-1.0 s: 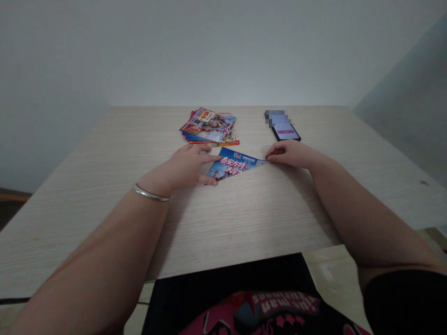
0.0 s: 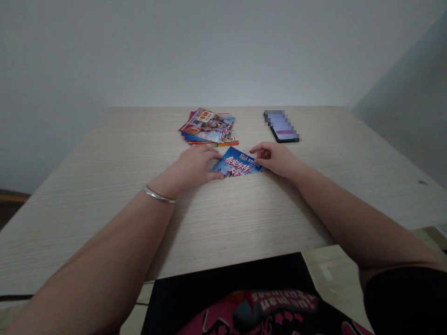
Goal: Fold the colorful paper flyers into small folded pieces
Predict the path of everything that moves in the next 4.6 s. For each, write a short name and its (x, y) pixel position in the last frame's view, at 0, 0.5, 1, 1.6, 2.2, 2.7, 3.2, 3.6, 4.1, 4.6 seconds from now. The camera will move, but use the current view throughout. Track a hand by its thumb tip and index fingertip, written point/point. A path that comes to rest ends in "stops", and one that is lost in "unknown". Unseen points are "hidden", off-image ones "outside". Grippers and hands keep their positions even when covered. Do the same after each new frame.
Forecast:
blue and orange paper flyer: (237, 164) (238, 166) (239, 167) (237, 165) (237, 170) (223, 164) (224, 169) (235, 157) (235, 152) (239, 161)
left hand: (224, 175)/(222, 160) (227, 174)/(222, 158) (227, 173)/(223, 156) (225, 157)/(225, 164) (229, 157)/(233, 152) (217, 152)/(220, 150) (209, 145)/(211, 145) (217, 160)/(220, 143) (216, 155)/(214, 149) (220, 159)/(219, 145)
right hand: (254, 162)/(248, 156) (252, 165)/(245, 156) (248, 163)/(250, 159) (249, 152)/(248, 155) (252, 157)/(249, 159) (252, 167)/(240, 167) (250, 169)/(243, 175) (260, 163)/(250, 165) (255, 151)/(260, 153) (251, 148)/(255, 144)

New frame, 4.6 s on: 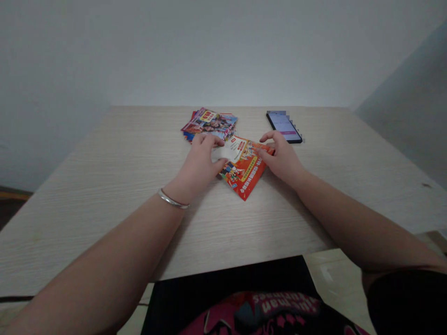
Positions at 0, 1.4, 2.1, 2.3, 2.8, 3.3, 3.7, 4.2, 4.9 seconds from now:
left hand: (223, 160)/(223, 146) (233, 174)/(235, 167) (234, 182)/(237, 167) (232, 187)/(235, 169) (230, 189)/(232, 172) (231, 196)/(235, 179) (235, 199)/(242, 178) (236, 204)/(244, 183) (236, 201)/(240, 181)
right hand: (255, 150)/(259, 146) (252, 183)/(238, 175) (249, 185)/(240, 177) (252, 179)/(242, 178) (254, 177)/(248, 176) (264, 176)/(262, 182) (262, 168)/(257, 169) (259, 167)/(259, 170) (257, 163)/(257, 165)

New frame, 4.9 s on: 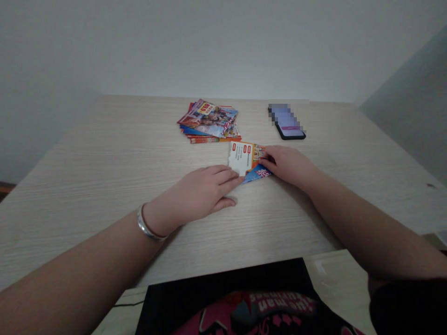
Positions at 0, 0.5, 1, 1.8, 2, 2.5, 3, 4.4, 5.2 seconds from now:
left hand: (238, 202)/(242, 179) (238, 200)/(245, 178) (239, 204)/(249, 181) (236, 201)/(243, 180) (232, 192)/(242, 180) (231, 193)/(241, 180) (233, 198)/(239, 183) (231, 191)/(236, 182) (233, 195)/(241, 181)
right hand: (260, 159)/(260, 162) (261, 161)/(264, 164) (253, 167)/(253, 161) (252, 168)/(256, 172) (252, 168)/(256, 170) (251, 168)/(255, 169) (252, 169)/(257, 169) (257, 169)/(260, 171) (248, 175)/(253, 174)

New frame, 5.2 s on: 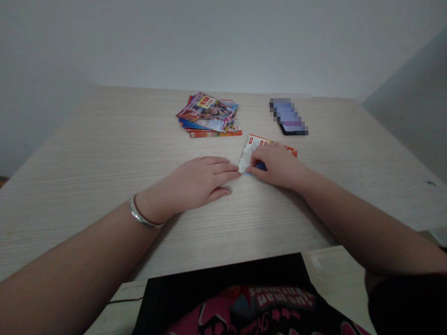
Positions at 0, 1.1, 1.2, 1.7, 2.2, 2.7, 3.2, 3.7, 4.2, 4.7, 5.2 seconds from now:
blue and orange paper flyer: (254, 152) (252, 152) (252, 152) (253, 152) (253, 151) (252, 151) (252, 150) (243, 144) (243, 145) (243, 145) (247, 145)
left hand: (231, 190)/(240, 176) (232, 191)/(236, 178) (232, 192)/(237, 178) (230, 189)/(240, 176) (232, 186)/(236, 172) (234, 186)/(238, 173) (235, 190)/(241, 172) (233, 183)/(236, 164) stops
right hand: (247, 170)/(253, 170) (247, 169)/(251, 169) (248, 169)/(252, 169) (247, 169)/(252, 169) (253, 157)/(258, 156) (255, 155)/(258, 157) (258, 154)/(263, 151) (252, 160)/(241, 162) (254, 161)/(240, 164) (259, 159)/(250, 162) (278, 156)/(268, 160)

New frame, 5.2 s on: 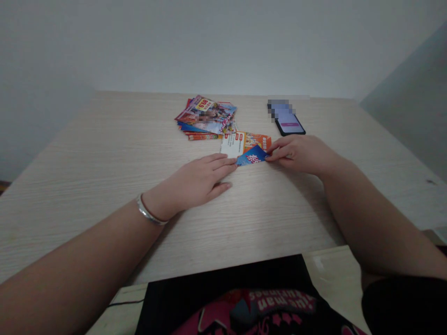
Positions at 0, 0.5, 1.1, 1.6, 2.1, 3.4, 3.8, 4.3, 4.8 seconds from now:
blue and orange paper flyer: (244, 148) (245, 148) (248, 148) (245, 148) (244, 143) (242, 150) (241, 152) (239, 153) (241, 160)
left hand: (233, 185)/(236, 167) (232, 188)/(237, 167) (222, 177)/(219, 176) (230, 177)/(232, 170) (222, 167)/(228, 162) (225, 164)/(224, 169) (224, 166)/(223, 170) (219, 167)/(220, 169) (224, 171)/(223, 174)
right hand: (276, 158)/(266, 162) (262, 157)/(252, 156) (260, 165)/(254, 168) (252, 164)/(246, 161) (253, 162)/(246, 161) (258, 160)/(257, 160) (269, 156)/(267, 157) (264, 152)/(261, 150) (250, 163)/(247, 165)

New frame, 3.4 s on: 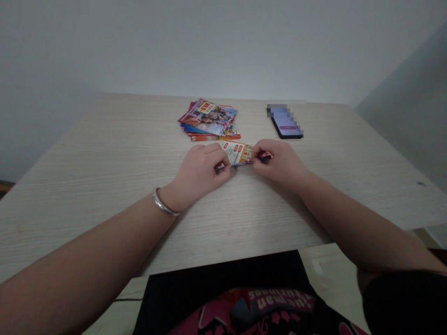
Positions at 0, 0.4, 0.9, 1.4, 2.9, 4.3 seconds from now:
blue and orange paper flyer: (240, 154) (239, 155) (237, 156) (239, 162) (249, 162) (242, 168)
left hand: (225, 165)/(224, 169) (224, 167)/(223, 171) (220, 167)/(221, 169) (225, 172)/(223, 174) (217, 174)/(212, 176) (233, 185)/(237, 175)
right hand: (254, 162)/(253, 163) (263, 159)/(261, 160) (259, 156)/(256, 154) (246, 164)/(244, 167) (265, 162)/(271, 162) (246, 168)/(243, 158)

